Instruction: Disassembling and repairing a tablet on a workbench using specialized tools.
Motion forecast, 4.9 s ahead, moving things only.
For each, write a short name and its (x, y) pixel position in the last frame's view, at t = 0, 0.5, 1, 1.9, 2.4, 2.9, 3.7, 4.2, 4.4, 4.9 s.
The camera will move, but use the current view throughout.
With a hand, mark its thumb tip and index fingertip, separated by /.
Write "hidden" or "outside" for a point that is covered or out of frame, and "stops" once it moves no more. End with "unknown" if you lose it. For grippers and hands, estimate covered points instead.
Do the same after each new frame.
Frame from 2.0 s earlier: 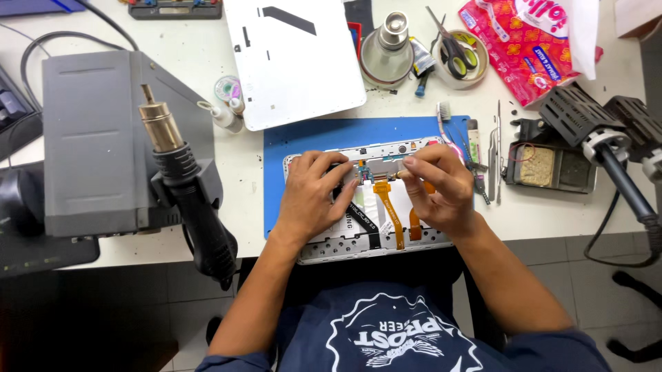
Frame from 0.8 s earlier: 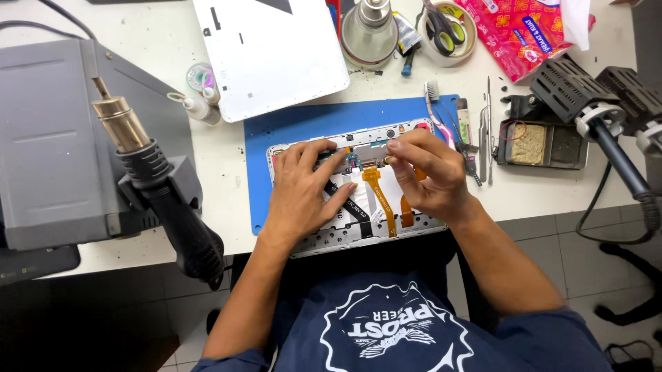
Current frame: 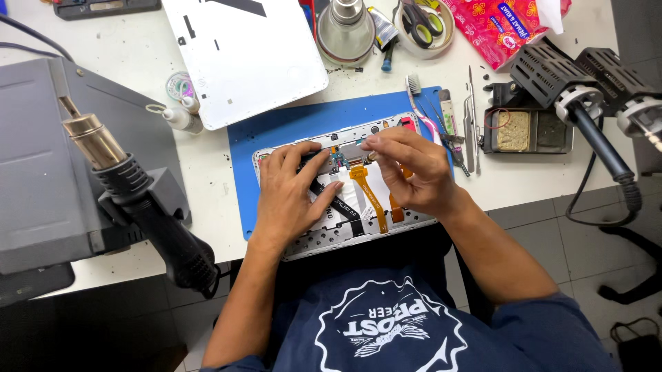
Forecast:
small gold-handled precision screwdriver: (373, 152) (375, 151) (396, 140) (361, 147) (336, 165) (324, 172) (331, 156) (326, 161) stops
left hand: (340, 182)/(328, 155) (339, 180)/(327, 155) (349, 172)/(338, 150) (330, 174)/(330, 160) (333, 177)/(329, 161) (337, 180)/(339, 166) (310, 173)/(325, 159) (303, 165)/(314, 155) (310, 165)/(316, 156) (308, 165)/(315, 155)
right hand: (379, 155)/(365, 142) (371, 159)/(362, 141) (393, 144)/(404, 109) (359, 153)/(363, 122) (342, 166)/(331, 153) (332, 173)/(313, 167) (331, 169)/(324, 147) (329, 170)/(315, 154) (326, 173)/(307, 162) (325, 176)/(308, 159)

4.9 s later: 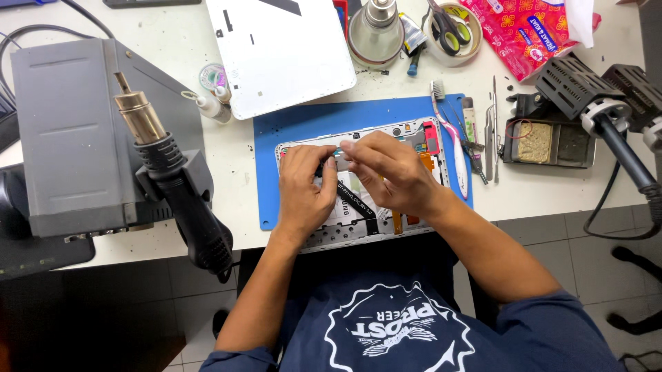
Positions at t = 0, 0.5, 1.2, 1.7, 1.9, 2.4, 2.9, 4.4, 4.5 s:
small gold-handled precision screwdriver: (350, 157) (358, 153) (358, 149) (379, 136) (376, 138) (383, 134) (384, 137) (450, 122) (450, 122)
left hand: (332, 159)/(340, 150) (333, 160)/(340, 150) (334, 162)/(340, 152) (346, 172)/(346, 157) (346, 167)/(346, 164) (346, 162)/(346, 163) (348, 162)/(348, 152) (417, 181)/(406, 148) (416, 182)/(406, 148)
right hand: (349, 170)/(336, 151) (356, 159)/(344, 132) (357, 160)/(349, 127) (377, 142)/(393, 99) (375, 144)/(390, 103) (383, 137)/(401, 97) (381, 139)/(395, 103) (445, 126)/(457, 96) (445, 127)/(457, 97)

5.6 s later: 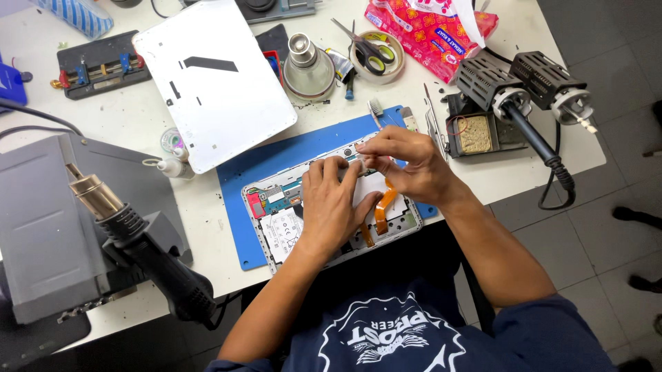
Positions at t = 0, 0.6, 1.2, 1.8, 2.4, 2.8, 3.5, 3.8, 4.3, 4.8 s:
small gold-handled precision screwdriver: (369, 158) (369, 158) (369, 158) (369, 154) (375, 145) (367, 148) (406, 139) (407, 139) (414, 150) (421, 176)
left hand: (377, 195)/(360, 165) (376, 193)/(360, 165) (376, 194)/(361, 166) (371, 192)/(359, 166) (362, 184)/(359, 165) (366, 186)/(359, 164) (366, 172)/(365, 172) (383, 167)/(379, 158) (385, 199)/(385, 187) (410, 218)/(409, 188)
right hand: (367, 162)/(361, 151) (368, 161)/(356, 153) (367, 157)/(357, 148) (368, 156)/(357, 141) (370, 153)/(365, 129) (366, 155)/(358, 132) (404, 144)/(418, 104) (405, 141)/(420, 104) (412, 150)/(419, 123) (416, 178)/(416, 157)

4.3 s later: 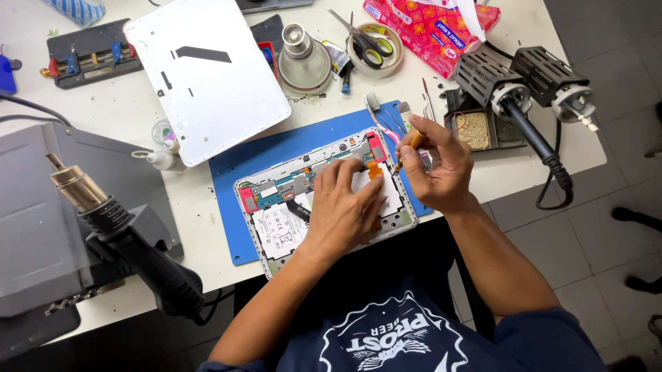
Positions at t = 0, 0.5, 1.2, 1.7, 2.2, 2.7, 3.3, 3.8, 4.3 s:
small gold-handled precision screwdriver: (410, 147) (415, 173) (418, 176) (416, 179) (410, 191) (409, 202) (412, 199) (416, 193) (406, 189)
left hand: (380, 197)/(380, 183) (405, 215)/(405, 185) (405, 215)/(405, 185) (405, 215)/(405, 192) (405, 214)/(403, 193) (407, 205)/(409, 189) (409, 204)/(403, 193) (409, 226)/(408, 176) (408, 225)/(405, 186)
right hand: (407, 147)/(415, 119) (411, 175)/(411, 154) (415, 178)/(413, 158) (413, 183)/(413, 162) (404, 189)/(400, 177) (408, 205)/(400, 197) (401, 206)/(398, 188) (406, 198)/(402, 183) (406, 190)/(394, 176)

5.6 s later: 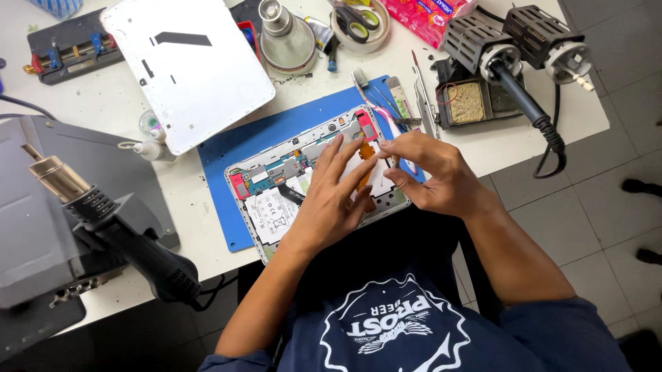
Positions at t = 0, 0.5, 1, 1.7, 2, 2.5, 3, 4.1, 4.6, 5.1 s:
small gold-handled precision screwdriver: (392, 160) (412, 147) (379, 140) (345, 178) (343, 183) (330, 220) (323, 225) (319, 222) (325, 219) (331, 194)
left hand: (372, 190)/(382, 157) (380, 183)/(379, 167) (360, 170)/(358, 165) (334, 219)/(336, 197) (337, 218)/(335, 197) (320, 205)/(326, 187) (341, 221)/(332, 181) (322, 213)/(316, 195) (284, 205)/(292, 193) (322, 218)/(319, 208)
right hand: (386, 167)/(379, 144) (404, 148)/(417, 112) (373, 140)/(383, 104) (336, 183)/(330, 157) (338, 185)/(328, 164) (329, 217)/(317, 214) (327, 227)/(313, 232) (324, 221)/(305, 222) (327, 216)/(315, 218) (333, 180)/(323, 176)

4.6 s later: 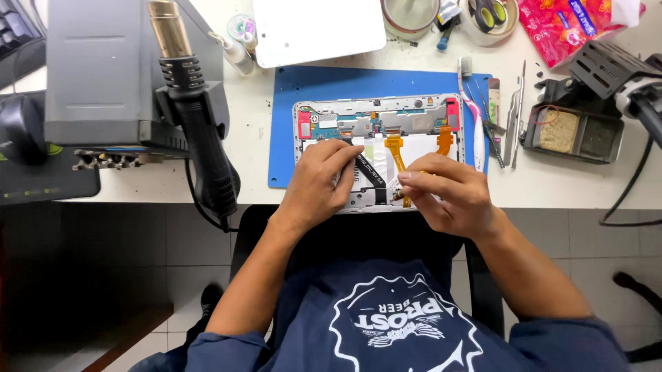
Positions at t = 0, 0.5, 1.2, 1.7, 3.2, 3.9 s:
small gold-handled precision screwdriver: (404, 187) (417, 166) (378, 169) (371, 172) (352, 197) (358, 192)
left hand: (351, 162)/(364, 154) (385, 188)/(385, 178) (355, 182)/(361, 163) (359, 201)/(366, 168) (374, 203)/(361, 191) (369, 202)/(360, 186)
right hand: (405, 185)/(396, 181) (423, 153)/(419, 144) (376, 162)/(373, 146) (371, 166)/(366, 156) (361, 197)/(340, 189) (363, 196)/(345, 189)

